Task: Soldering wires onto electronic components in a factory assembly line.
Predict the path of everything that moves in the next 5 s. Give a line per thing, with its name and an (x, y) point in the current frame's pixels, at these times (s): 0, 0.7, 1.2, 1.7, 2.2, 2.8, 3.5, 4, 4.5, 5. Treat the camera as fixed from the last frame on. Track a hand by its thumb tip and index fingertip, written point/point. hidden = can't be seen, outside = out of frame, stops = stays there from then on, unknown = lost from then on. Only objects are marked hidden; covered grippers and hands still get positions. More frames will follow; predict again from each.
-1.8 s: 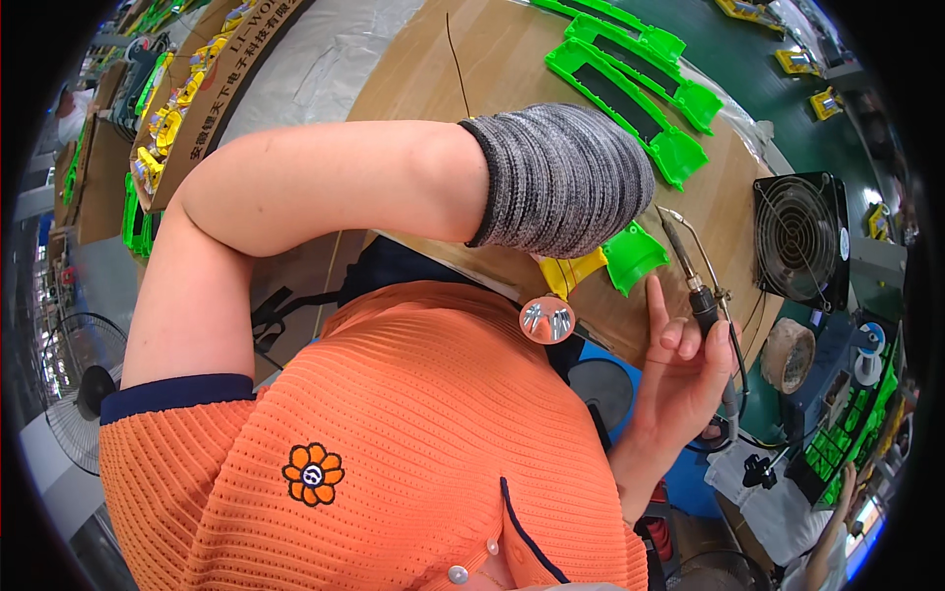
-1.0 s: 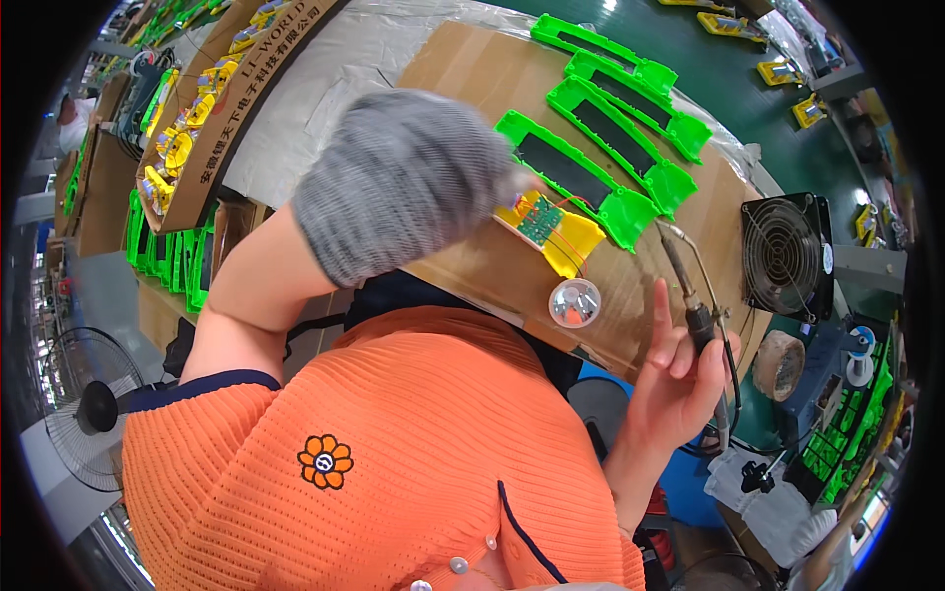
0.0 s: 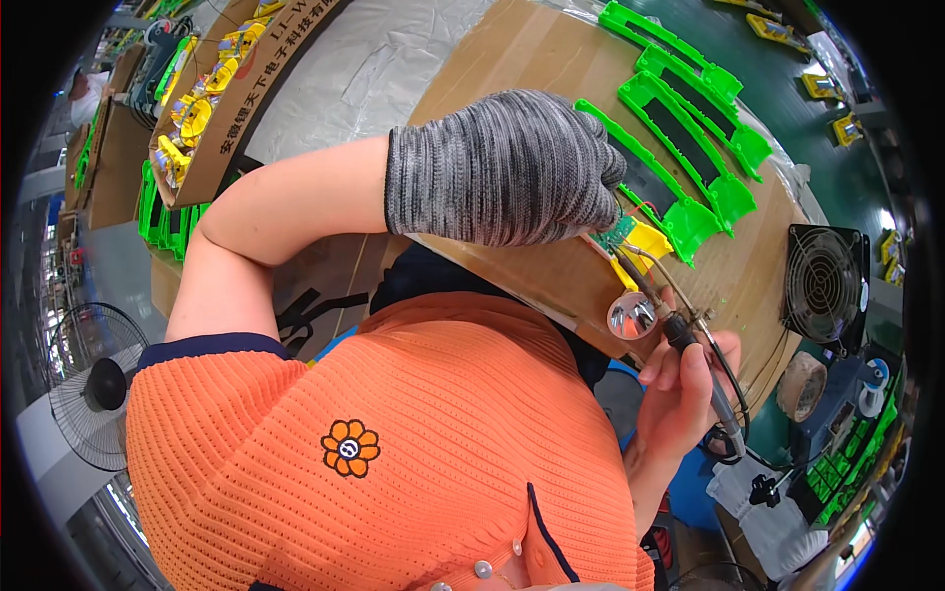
soldering iron: (678, 331) (672, 326) (745, 333) (746, 341) (744, 350) (746, 356) (762, 348) (705, 352) (690, 309) (679, 304)
green housing with solar panel: (647, 183) (647, 183) (648, 192) (656, 135) outside stops
yellow housing with circuit board and reflector: (614, 233) (616, 233) (594, 219) (650, 170) outside stops
yellow housing with circuit board and reflector: hidden hidden hidden outside outside outside (597, 228) (619, 248) stops
left hand: (583, 224)/(595, 221) (582, 220)/(588, 214) (595, 168)/(612, 141) (542, 142)/(626, 85) (645, 66)/(686, 40) outside (530, 188)/(600, 159) (593, 227)/(609, 217) (583, 226)/(591, 211) (583, 229)/(594, 212)
right hand: (697, 349)/(702, 341) (691, 342)/(698, 339) (754, 353)/(747, 358) (755, 360)/(747, 365) (752, 367)/(745, 368) (761, 376)/(744, 373) (768, 365)/(756, 365) (725, 372)/(727, 366) (710, 326)/(714, 320) (700, 320)/(709, 318)

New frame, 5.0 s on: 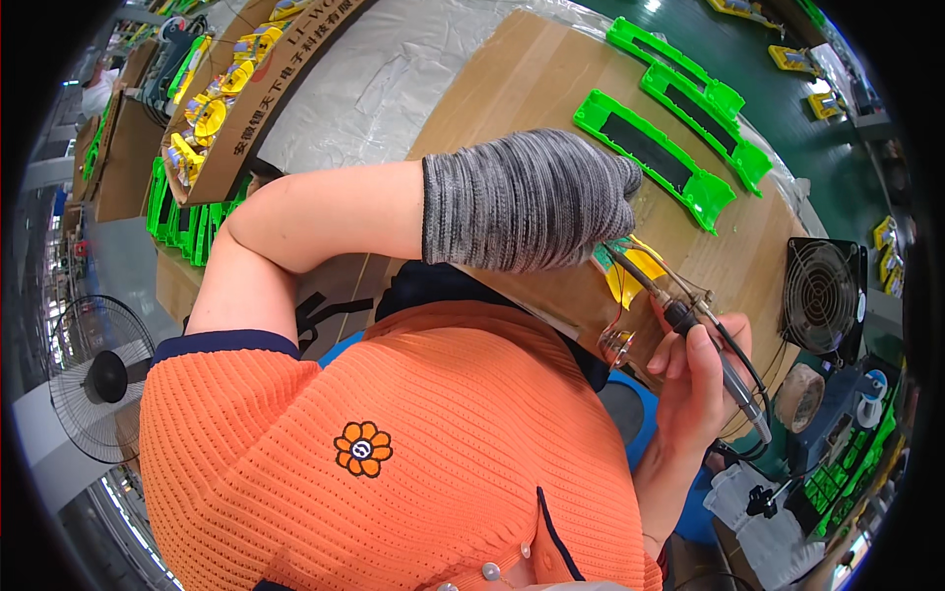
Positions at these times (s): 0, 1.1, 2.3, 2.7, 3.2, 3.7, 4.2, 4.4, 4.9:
soldering iron: (678, 315) (764, 293) (703, 305) (715, 306) (745, 335) (747, 336) (740, 337) (730, 323) (734, 353)
green housing with solar panel: (653, 157) (653, 157) (666, 262) (674, 265) (669, 272) (683, 274) (669, 251) (669, 250) (671, 265)
yellow housing with circuit board and reflector: (616, 259) (611, 239) (611, 239) (611, 239) (611, 239) (633, 270) (634, 271) (631, 274) (633, 292)
left hand: (587, 241)/(597, 224) (651, 264)/(669, 250) (624, 211)/(623, 208) (617, 209)/(617, 205) (621, 208)/(622, 207) (627, 250)/(644, 239) (627, 254)/(637, 238) (626, 252)/(639, 239) (648, 255)/(648, 245)
right hand: (698, 330)/(707, 328) (779, 317)/(776, 315) (719, 317)/(729, 316) (734, 316)/(736, 316) (762, 355)/(759, 342) (766, 359)/(760, 352) (754, 360)/(749, 356) (745, 347)/(740, 339) (745, 370)/(750, 362)

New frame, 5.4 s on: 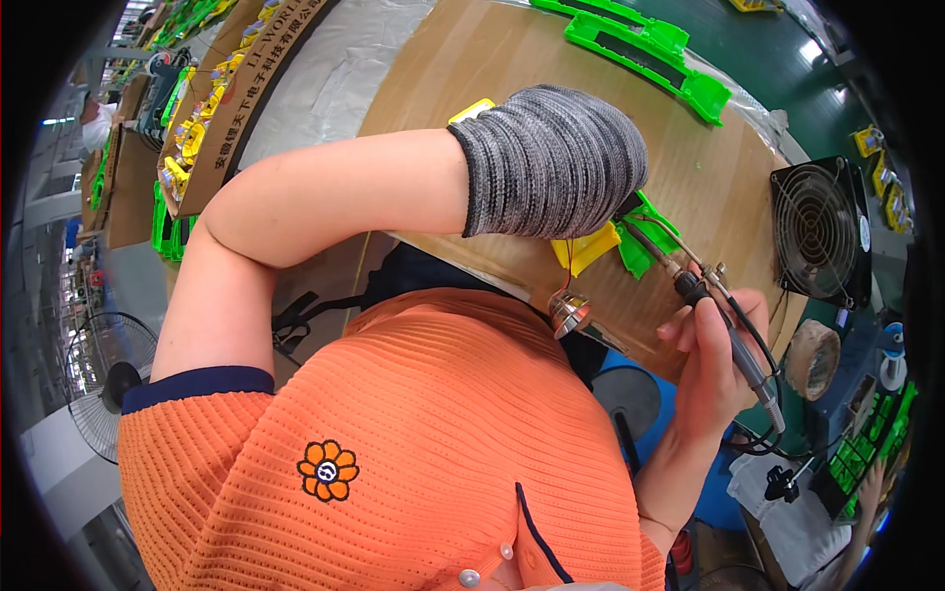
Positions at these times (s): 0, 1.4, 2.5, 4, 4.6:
soldering iron: (690, 288) (727, 266) (706, 241) (648, 197) (644, 198)
green housing with solar panel: (635, 222) (638, 194) (612, 166) (605, 153) (603, 153)
yellow housing with circuit board and reflector: (576, 242) (590, 225) (558, 193) stops
thin black wire: hidden hidden (427, 213) (453, 181) (452, 180)
left hand: (591, 200)/(588, 187) (594, 173)/(590, 169) (579, 120)/(582, 95) (545, 129)/(544, 120) (542, 133)/(540, 119)
right hand: (708, 301)/(716, 301) (746, 291)/(736, 290) (728, 268)/(724, 265) (666, 206)/(679, 212) (662, 207)/(677, 212)

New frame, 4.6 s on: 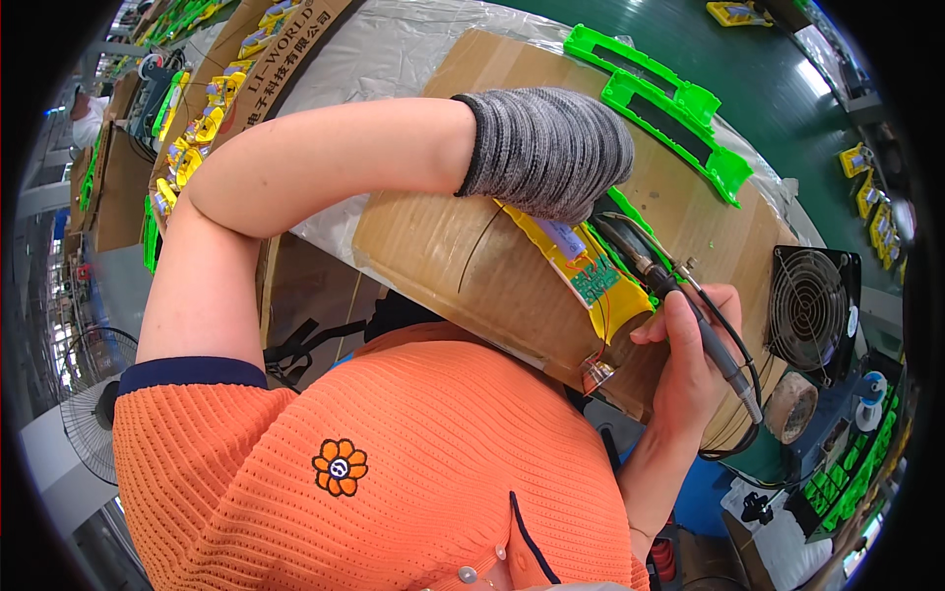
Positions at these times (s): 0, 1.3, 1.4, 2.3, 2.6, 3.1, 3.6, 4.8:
soldering iron: (660, 282) (760, 454) (743, 445) (662, 376) (650, 372) (647, 371) (723, 377) (735, 384)
green housing with solar panel: (628, 233) (626, 256) (641, 260) (641, 260) (641, 260) (641, 260) (642, 257) outside
yellow housing with circuit board and reflector: (580, 264) (580, 264) (580, 264) (595, 288) (598, 287) (596, 288) (593, 293) outside
thin black wire: (475, 247) (465, 265) (459, 279) hidden hidden hidden hidden hidden
left hand: (569, 206)/(567, 188) (559, 192)/(567, 185) (507, 208)/(535, 200) (561, 282)/(567, 272) (556, 277)/(560, 263) (563, 273)/(561, 263) (560, 277)/(566, 263) (650, 60)/(676, 16)
right hand: (676, 295)/(688, 298) (757, 478)/(753, 477) (746, 465)/(738, 464) (680, 398)/(684, 393) (669, 389)/(679, 387) (662, 386)/(675, 385) (736, 399)/(728, 400) (745, 402)/(738, 402)

